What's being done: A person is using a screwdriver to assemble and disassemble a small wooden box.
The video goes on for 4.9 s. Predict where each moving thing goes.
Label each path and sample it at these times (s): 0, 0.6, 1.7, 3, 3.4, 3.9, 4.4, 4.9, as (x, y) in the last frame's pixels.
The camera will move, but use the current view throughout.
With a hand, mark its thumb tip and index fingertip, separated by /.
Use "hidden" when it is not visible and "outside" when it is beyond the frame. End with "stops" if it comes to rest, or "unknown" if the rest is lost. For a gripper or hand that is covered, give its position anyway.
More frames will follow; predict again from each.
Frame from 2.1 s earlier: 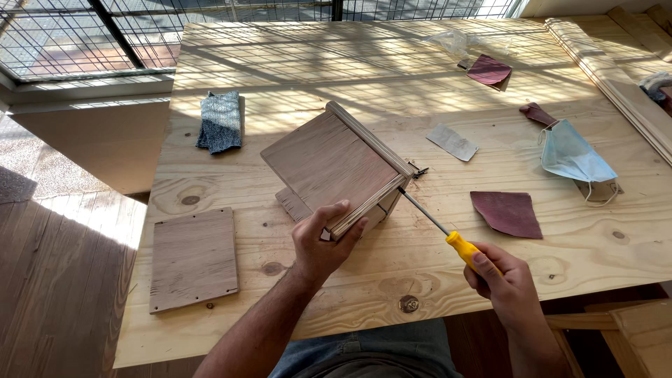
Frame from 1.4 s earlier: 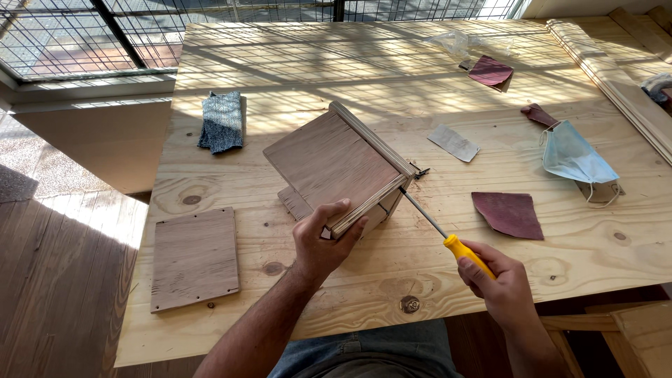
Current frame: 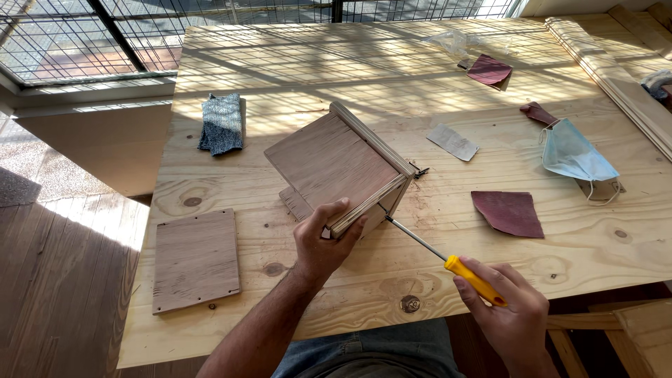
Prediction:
right hand: (458, 278)/(465, 259) (460, 278)/(463, 259) (447, 286)/(453, 264) (451, 294)/(460, 272) (444, 292)/(448, 262) (439, 295)/(454, 270) (438, 294)/(449, 270) (443, 283)/(458, 265)

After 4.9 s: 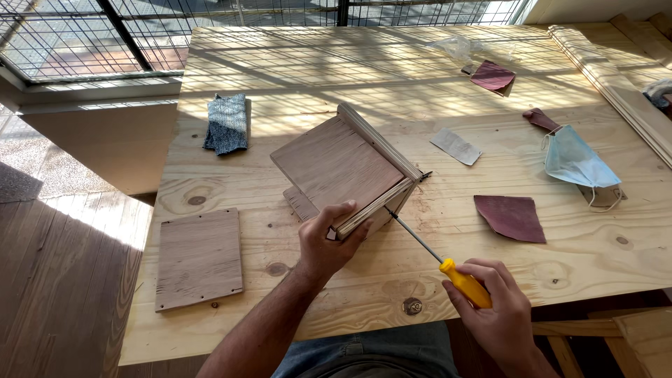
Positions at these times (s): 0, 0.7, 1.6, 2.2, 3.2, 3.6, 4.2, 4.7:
yellow-handled screwdriver: (446, 266) (442, 266) (446, 270) (446, 270) (451, 267) (477, 250) (417, 154) (419, 160)
left hand: (370, 222)/(352, 207) (369, 222)/(352, 206) (372, 226)/(355, 209) (371, 226)/(355, 210) (371, 228)/(355, 211) (368, 223)/(351, 207) (341, 210)/(356, 203) (346, 214)/(296, 172)
right hand: (446, 285)/(460, 268) (463, 270)/(438, 271) (454, 282)/(445, 273) (458, 274)/(447, 281) (447, 275)/(460, 261) (475, 263)/(479, 245) (399, 165)/(399, 151) (399, 181)/(402, 156)

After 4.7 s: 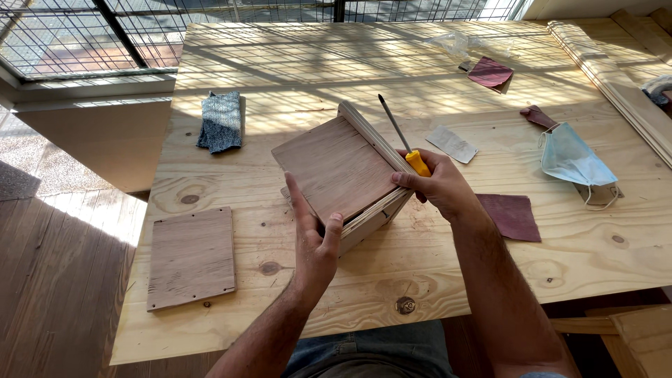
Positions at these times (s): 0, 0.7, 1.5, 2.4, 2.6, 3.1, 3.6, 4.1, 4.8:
yellow-handled screwdriver: (413, 158) (429, 168) (409, 194) (408, 193) (407, 193) (421, 185) (421, 187) (443, 190) (467, 235)
left hand: (337, 212)/(286, 170) (347, 194)/(334, 196) (343, 208)/(332, 208) (348, 210)/(344, 212) (347, 211)/(345, 212) (352, 211)/(351, 209) (354, 217)/(353, 214) (353, 214)/(354, 212) (348, 209)/(358, 218)
right hand: (392, 179)/(396, 153) (402, 178)/(412, 154) (386, 206)/(412, 162) (383, 206)/(409, 163) (382, 207)/(409, 165) (407, 189)/(410, 167) (406, 192)/(413, 167) (425, 206)/(446, 184) (479, 238)/(472, 232)

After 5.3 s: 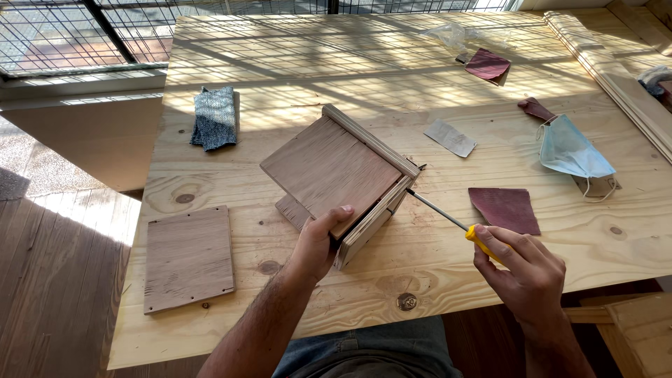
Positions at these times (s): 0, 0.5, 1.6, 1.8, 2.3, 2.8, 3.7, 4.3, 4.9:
yellow-handled screwdriver: (471, 232) (466, 236) (468, 223) (474, 218) (474, 213) (489, 228) (478, 232) stops
left hand: (351, 208)/(358, 216) (350, 209)/(356, 217) (357, 210)/(363, 219) (361, 209)/(366, 211) (367, 210)/(368, 199) (368, 211)/(368, 197) (367, 212)/(371, 212) (363, 209)/(370, 225) (367, 211)/(370, 208)
right hand: (484, 235)/(477, 230) (470, 248)/(473, 233) (473, 232)/(463, 235) (474, 222)/(478, 201) (474, 223)/(475, 210) (488, 233)/(488, 217) (481, 247)/(489, 232) (476, 242)/(485, 228) (477, 235)/(486, 227)

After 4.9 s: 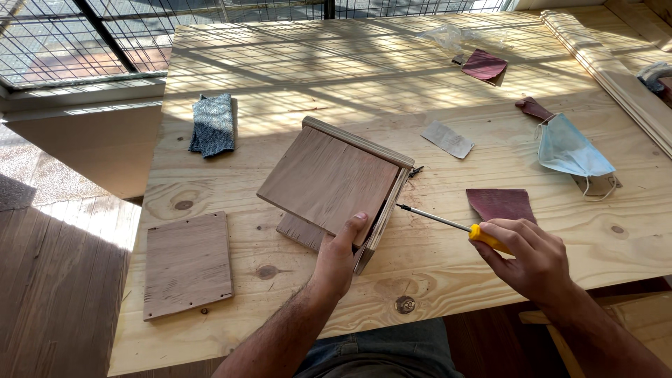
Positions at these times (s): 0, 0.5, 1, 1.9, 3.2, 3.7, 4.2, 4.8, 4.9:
yellow-handled screwdriver: (474, 232) (473, 232) (471, 235) (468, 245) (470, 246) (466, 249) (472, 243) (464, 251) (462, 249)
left hand: (363, 214)/(367, 210) (360, 213)/(368, 222) (361, 213)/(368, 224) (363, 216)/(369, 224) (363, 216)/(367, 215) (363, 217)/(370, 218) (363, 217)/(368, 219) (360, 215)/(366, 220) (360, 216)/(362, 226)
right hand: (474, 236)/(482, 228) (480, 249)/(487, 233) (477, 260)/(481, 236) (474, 250)/(467, 253) (468, 263)/(472, 258) (471, 256)/(465, 255) (473, 251)/(481, 238) (471, 254)/(478, 259) (468, 253)/(470, 258)

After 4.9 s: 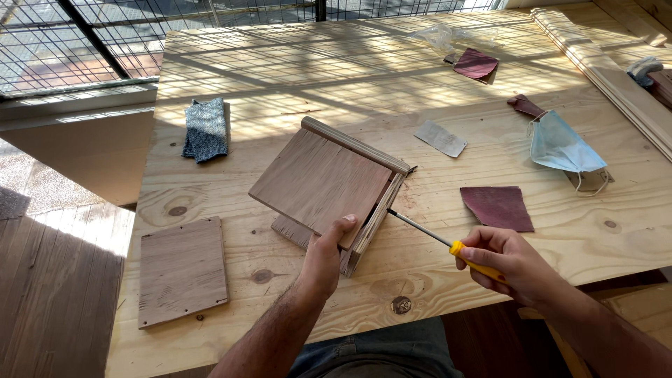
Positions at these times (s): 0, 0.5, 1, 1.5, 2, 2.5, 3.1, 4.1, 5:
left hand: (353, 217)/(356, 228) (351, 217)/(355, 218) (352, 217)/(355, 228) (351, 219)/(352, 228) (353, 218)/(359, 230) (351, 216)/(359, 225) (350, 216)/(355, 209) (350, 218)/(352, 207) (350, 218)/(348, 205)
right hand: (462, 252)/(463, 257) (463, 245)/(450, 253) (460, 246)/(467, 255) (456, 270)/(449, 255) (465, 244)/(465, 267) (460, 246)/(460, 259) (453, 258)/(449, 249) (451, 260)/(460, 243) (457, 259)/(456, 265)

